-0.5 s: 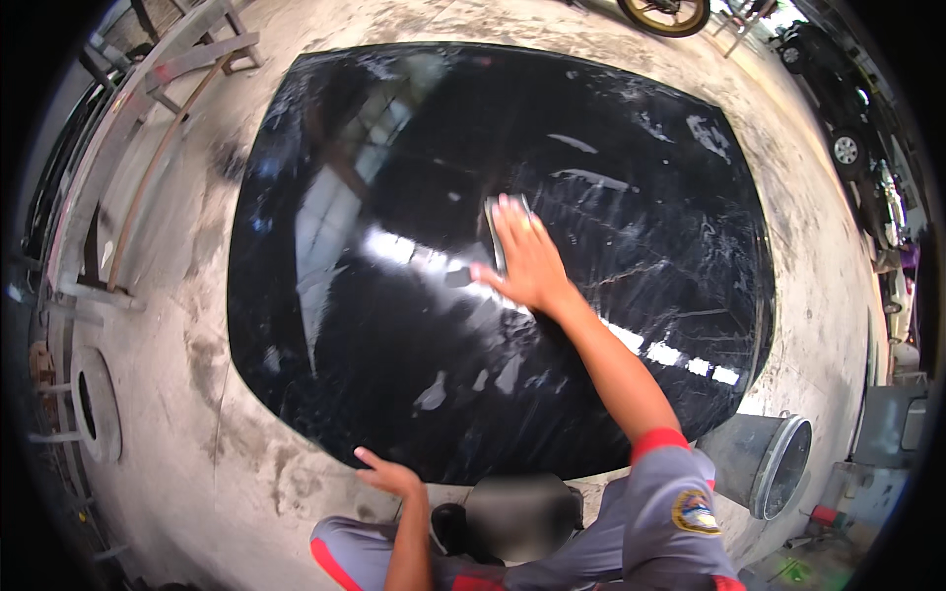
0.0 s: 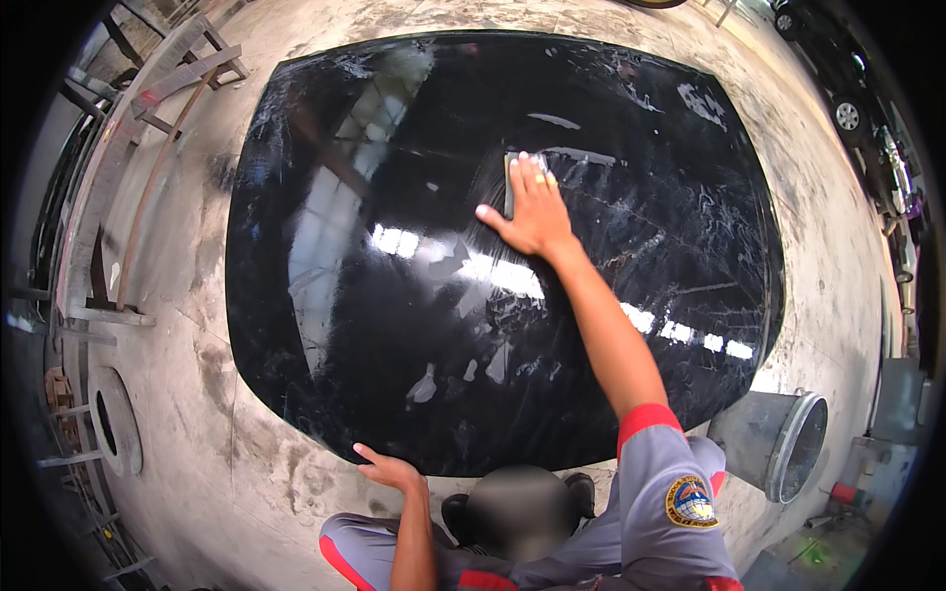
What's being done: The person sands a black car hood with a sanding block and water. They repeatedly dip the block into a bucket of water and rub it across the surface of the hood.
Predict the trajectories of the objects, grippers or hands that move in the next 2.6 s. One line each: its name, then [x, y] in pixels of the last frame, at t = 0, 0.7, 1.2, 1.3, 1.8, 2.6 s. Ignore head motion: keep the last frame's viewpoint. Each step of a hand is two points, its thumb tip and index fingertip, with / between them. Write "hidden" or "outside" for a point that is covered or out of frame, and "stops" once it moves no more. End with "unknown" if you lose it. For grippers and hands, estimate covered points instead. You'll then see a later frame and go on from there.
gray sanding block: [526, 183] [566, 186] [504, 208] [477, 253] [488, 179] [522, 183]
right hand: [474, 227]/[511, 170] [505, 234]/[543, 182] [453, 250]/[492, 189] [443, 290]/[472, 220] [458, 215]/[491, 158] [483, 224]/[508, 164]

